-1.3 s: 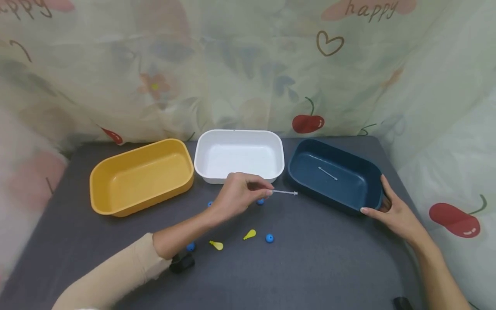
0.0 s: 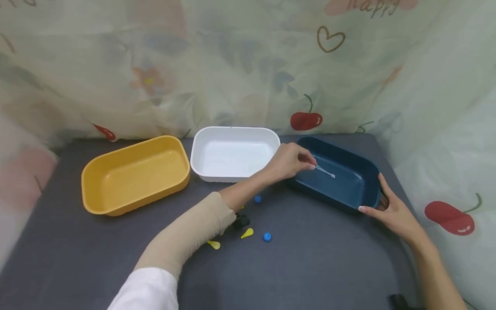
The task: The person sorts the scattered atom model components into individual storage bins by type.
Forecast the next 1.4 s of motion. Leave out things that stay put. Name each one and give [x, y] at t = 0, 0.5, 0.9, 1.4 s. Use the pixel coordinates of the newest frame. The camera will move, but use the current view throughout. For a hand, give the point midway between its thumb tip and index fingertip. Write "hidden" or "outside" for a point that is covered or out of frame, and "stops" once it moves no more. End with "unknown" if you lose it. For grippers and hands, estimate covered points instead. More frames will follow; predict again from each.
thin white stick with rounded tips: [324, 171] [332, 168] [335, 171] [325, 172]
left hand: [313, 166] [321, 163] [324, 164] [319, 171]

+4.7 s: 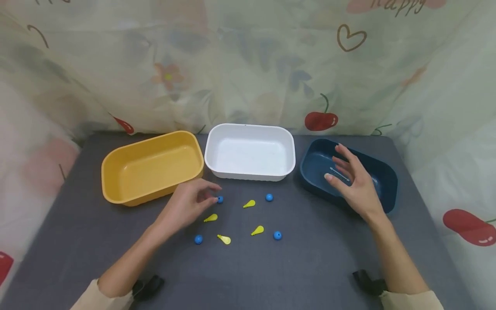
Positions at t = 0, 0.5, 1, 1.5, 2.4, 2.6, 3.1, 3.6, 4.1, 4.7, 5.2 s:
blue atom ball: [220, 200] [220, 200] [220, 200] [220, 200] [220, 199] [220, 198] [225, 192] [226, 173] [231, 161] [235, 148] [239, 142]
left hand: [220, 194] [216, 196] [220, 197] [221, 197] [223, 199] [224, 197] [229, 192] [229, 174] [234, 163] [238, 149] [243, 144]
right hand: [329, 162] [299, 158] [291, 158] [282, 157] [283, 159] stops

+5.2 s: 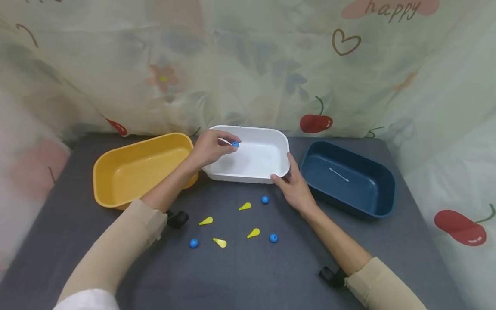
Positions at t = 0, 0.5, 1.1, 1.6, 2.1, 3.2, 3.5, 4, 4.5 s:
blue atom ball: [235, 144] [237, 141] [237, 143] [238, 146] [239, 147] [247, 143] stops
left hand: [239, 146] [240, 143] [238, 146] [239, 149] [238, 147] [233, 150] [230, 164] [215, 191] [203, 219]

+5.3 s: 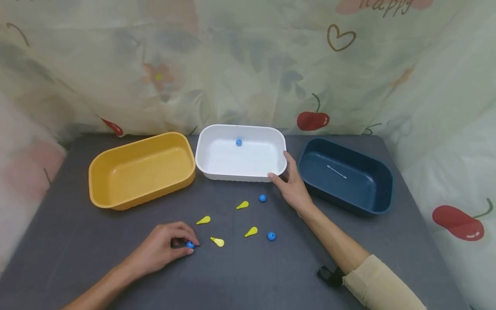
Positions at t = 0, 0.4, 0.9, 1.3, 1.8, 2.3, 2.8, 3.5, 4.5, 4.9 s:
blue atom ball: [190, 245] [191, 242] [194, 220] [203, 200] [215, 179] [221, 157] [226, 146] [234, 143] [235, 151] [265, 147]
left hand: [199, 244] [199, 240] [201, 221] [209, 203] [221, 182] [227, 161] [231, 148] [236, 145] [238, 152] [238, 153]

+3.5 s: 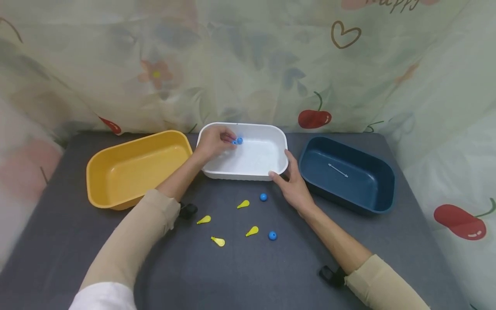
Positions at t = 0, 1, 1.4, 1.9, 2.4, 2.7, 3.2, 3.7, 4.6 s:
blue atom ball: [235, 142] [236, 150] [268, 147] stops
left hand: [236, 143] [238, 151] [238, 152] [241, 146] [240, 156] [247, 178] [264, 213] [273, 232] [275, 237]

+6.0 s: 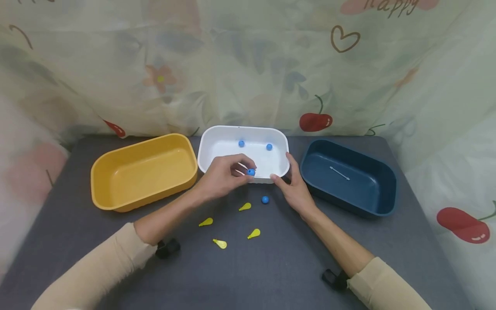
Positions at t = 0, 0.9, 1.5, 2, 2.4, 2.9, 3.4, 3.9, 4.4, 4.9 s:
blue atom ball: [251, 172] [239, 146] [243, 149] [243, 155] stops
left hand: [254, 175] [242, 148] [245, 151] [245, 156] [245, 155] [250, 146] [254, 160] [258, 182] [264, 197] [265, 195]

